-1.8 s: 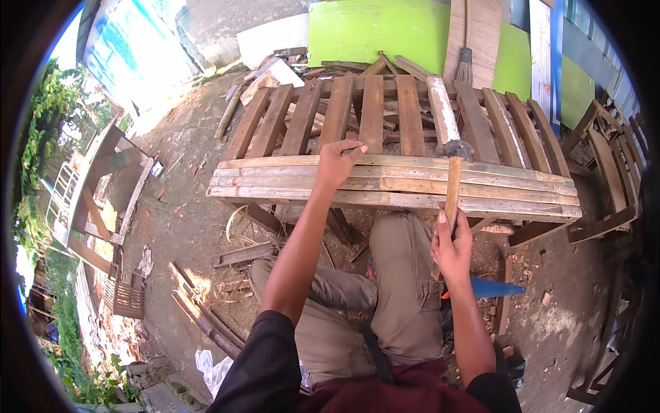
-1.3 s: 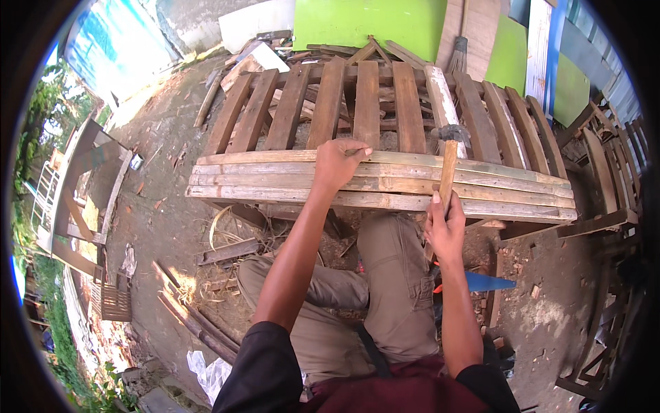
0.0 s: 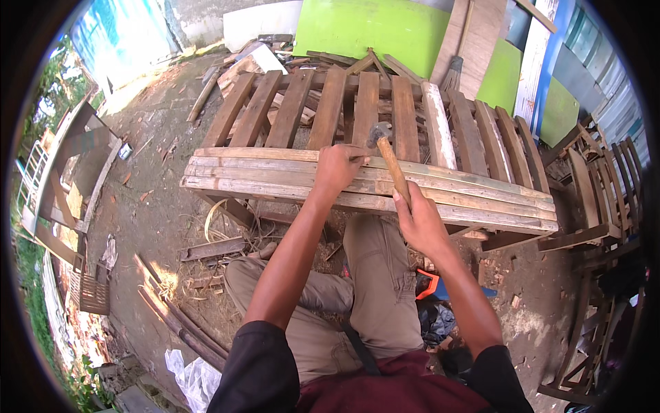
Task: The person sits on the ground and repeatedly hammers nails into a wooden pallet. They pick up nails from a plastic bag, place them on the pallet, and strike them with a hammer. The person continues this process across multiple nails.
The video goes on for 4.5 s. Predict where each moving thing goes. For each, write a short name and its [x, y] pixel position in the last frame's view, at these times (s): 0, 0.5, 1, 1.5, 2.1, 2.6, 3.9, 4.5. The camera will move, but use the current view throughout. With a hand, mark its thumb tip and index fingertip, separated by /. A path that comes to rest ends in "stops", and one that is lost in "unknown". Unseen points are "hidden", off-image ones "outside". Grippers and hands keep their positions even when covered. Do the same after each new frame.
claw hammer with wooden handle: [394, 168] [392, 169] [397, 162] [390, 176] [436, 167] [396, 159] [414, 171] [462, 176]
left hand: [368, 159]/[365, 152] [368, 159]/[364, 152] [348, 158]/[344, 144] [347, 162]/[347, 150] [347, 162]/[347, 149] [343, 162]/[344, 150] [336, 167]/[333, 148] [390, 197]/[373, 171]
right hand: [398, 195]/[402, 189] [396, 196]/[401, 193] [397, 192]/[402, 188] [397, 197]/[403, 195] [417, 201]/[405, 202] [403, 188]/[399, 209] [414, 198]/[405, 225] [462, 215]/[451, 220]

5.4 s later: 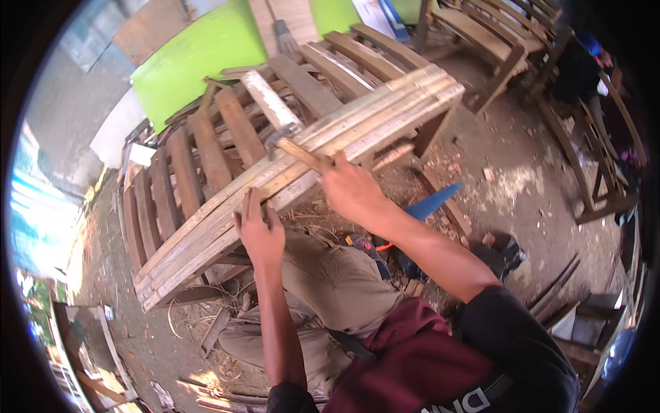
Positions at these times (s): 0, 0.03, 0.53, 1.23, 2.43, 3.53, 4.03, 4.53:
claw hammer with wooden handle: [303, 156] [302, 158] [319, 161] stops
left hand: [268, 204]/[256, 188] [270, 204]/[259, 190] [411, 241]/[404, 240] [410, 267]/[401, 266] [412, 268]/[402, 267] [418, 265]/[407, 263] [418, 264]/[409, 261] [419, 256]/[411, 254]
right hand: [323, 184]/[331, 166] [322, 186]/[329, 167] [443, 240]/[445, 240] [425, 276]/[424, 266] [422, 273]/[424, 264] [428, 266]/[427, 267] [426, 265]/[429, 266] [436, 256]/[433, 258]

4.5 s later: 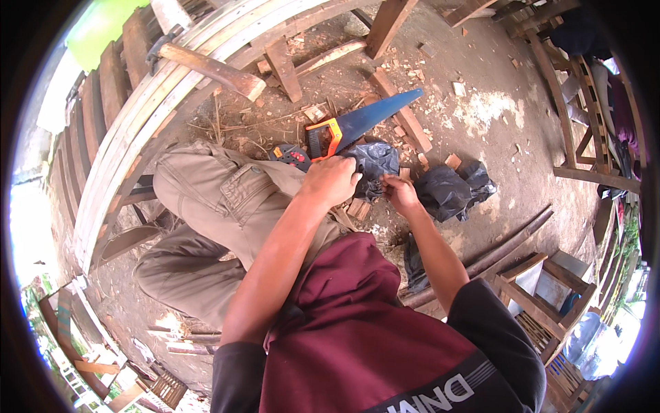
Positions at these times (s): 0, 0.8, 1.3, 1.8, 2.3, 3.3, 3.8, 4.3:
claw hammer with wooden handle: [202, 64] [202, 64] [202, 64] [201, 51] [120, 103] [104, 137] [96, 181] [87, 186]
small metal nail: [384, 180] [271, 152] [165, 180] [136, 191] [84, 204] [92, 190] stops
left hand: [358, 175]/[348, 173] [256, 141]/[280, 142] [153, 180]/[161, 169] [127, 191]/[132, 181] [82, 196]/[82, 195] [91, 185]/[90, 185] stops
right hand: [386, 175]/[383, 178] [279, 153]/[269, 161] [205, 181]/[203, 179] [230, 67]/[242, 37] [144, 134]/[150, 126] [120, 159]/[129, 160] [107, 196]/[119, 183] [99, 196]/[109, 184]

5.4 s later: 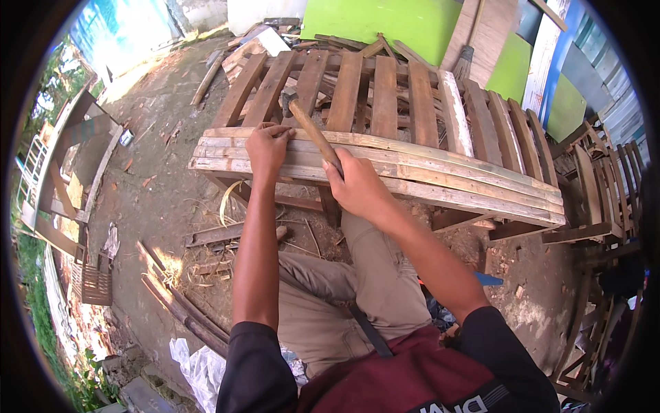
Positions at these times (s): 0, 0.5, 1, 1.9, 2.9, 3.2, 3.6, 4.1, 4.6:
claw hammer with wooden handle: [313, 133] [312, 134] [311, 130] [313, 128] [313, 132] [315, 137] [337, 126] [471, 332] [443, 336]
left hand: [291, 131]/[285, 125] [291, 130]/[287, 125] [289, 131]/[286, 127] [281, 136]/[278, 129] [276, 140]/[259, 121] [276, 141]/[251, 120] [265, 139]/[247, 123] [463, 291]/[464, 282] [440, 314]/[442, 307]
right hand: [326, 164]/[334, 166] [325, 162]/[332, 163] [323, 160]/[331, 162] [327, 152]/[338, 154] [327, 159]/[336, 158] [331, 150]/[341, 153] [346, 173]/[357, 187] [454, 342]/[450, 348] [433, 339]/[439, 342]

